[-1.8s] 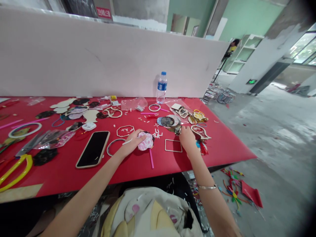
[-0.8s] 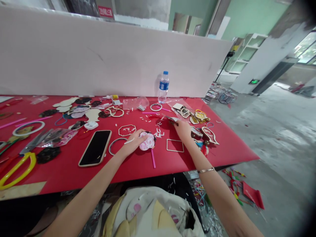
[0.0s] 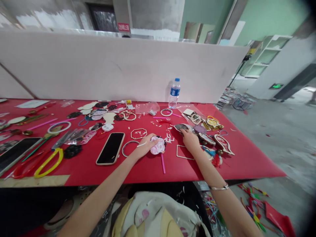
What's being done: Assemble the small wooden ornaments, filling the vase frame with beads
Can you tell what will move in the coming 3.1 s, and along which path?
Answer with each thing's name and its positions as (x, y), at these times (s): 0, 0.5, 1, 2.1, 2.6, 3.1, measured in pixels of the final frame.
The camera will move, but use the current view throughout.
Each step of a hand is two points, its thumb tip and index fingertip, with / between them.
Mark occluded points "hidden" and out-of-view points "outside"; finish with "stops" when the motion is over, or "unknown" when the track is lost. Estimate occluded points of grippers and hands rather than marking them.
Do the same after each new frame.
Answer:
right hand: (184, 135)/(180, 130) (182, 138)/(180, 132) (182, 137)/(181, 137) (205, 135)/(204, 133) (225, 125)/(221, 120) unknown

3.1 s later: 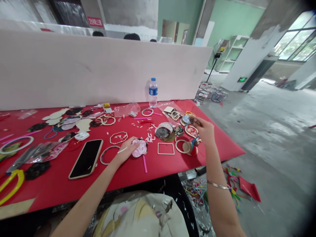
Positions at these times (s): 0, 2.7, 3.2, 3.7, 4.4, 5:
pink flower cutout: (139, 148) (138, 146) (139, 145) (141, 143) (130, 147) (129, 157)
wooden flower outline frame: hidden hidden hidden (183, 117) (140, 147) (163, 147)
left hand: (140, 142)/(139, 141) (140, 142)/(140, 143) (140, 142)/(139, 143) (141, 141)/(140, 142) (134, 139)/(134, 141) (131, 149)/(134, 151)

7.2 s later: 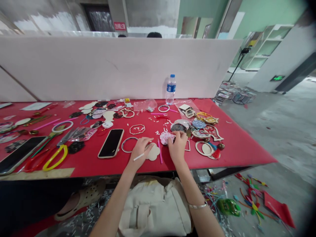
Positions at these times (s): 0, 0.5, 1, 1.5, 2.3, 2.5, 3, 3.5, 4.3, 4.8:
pink flower cutout: (166, 138) (175, 137) stops
cream wooden flower base: (153, 152) (153, 149) (158, 146) (157, 146) (157, 146) (154, 146) (155, 152) (154, 154) (154, 155) (153, 156)
left hand: (153, 143)/(154, 140) (135, 147)/(133, 147) (140, 145)/(138, 147) (152, 145)/(149, 139) (156, 146)/(154, 140) (152, 143)/(152, 142) (154, 146)/(154, 147) (154, 147)/(155, 146) (154, 144)/(153, 148) (154, 145)/(152, 149)
right hand: (172, 138)/(172, 133) (159, 151)/(155, 143) (141, 159)/(142, 153) (161, 136)/(158, 135) (160, 140)/(161, 129) (158, 141)/(160, 130) (158, 141)/(160, 141) (159, 143)/(160, 143) (157, 142)/(159, 143) (156, 143)/(158, 139)

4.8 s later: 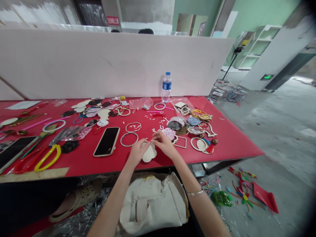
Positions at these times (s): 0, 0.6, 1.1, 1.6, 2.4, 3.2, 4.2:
cream wooden flower base: (149, 153) (150, 154) (150, 153) (150, 147) (150, 147) stops
left hand: (150, 142)/(148, 146) (152, 145)/(151, 147) (152, 145)/(151, 147) (149, 143)/(149, 144) (149, 142)/(148, 142) (149, 142)/(151, 139) (150, 143)/(152, 139)
right hand: (152, 141)/(153, 137) (151, 144)/(157, 138) (151, 142)/(159, 138) (158, 135)/(162, 132) (151, 139)/(152, 140) (150, 141)/(151, 144) (152, 141)/(153, 144)

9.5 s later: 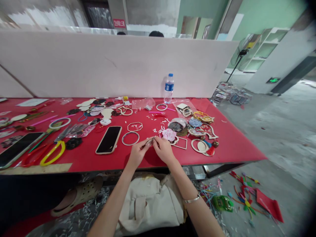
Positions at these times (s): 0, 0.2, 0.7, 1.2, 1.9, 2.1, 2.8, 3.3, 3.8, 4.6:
cream wooden flower base: (149, 142) (149, 142) (148, 144) (147, 147) (148, 148) stops
left hand: (151, 144)/(153, 138) (151, 144)/(152, 139) (149, 143)/(150, 142) (148, 142)/(148, 142) stops
right hand: (154, 140)/(154, 145) (153, 141)/(153, 146) (152, 142)/(153, 148) (153, 141)/(154, 147) (156, 139)/(156, 144) (156, 139)/(156, 144) (158, 138)/(156, 137) (151, 141)/(150, 138) (154, 141)/(152, 139) (156, 141)/(154, 140)

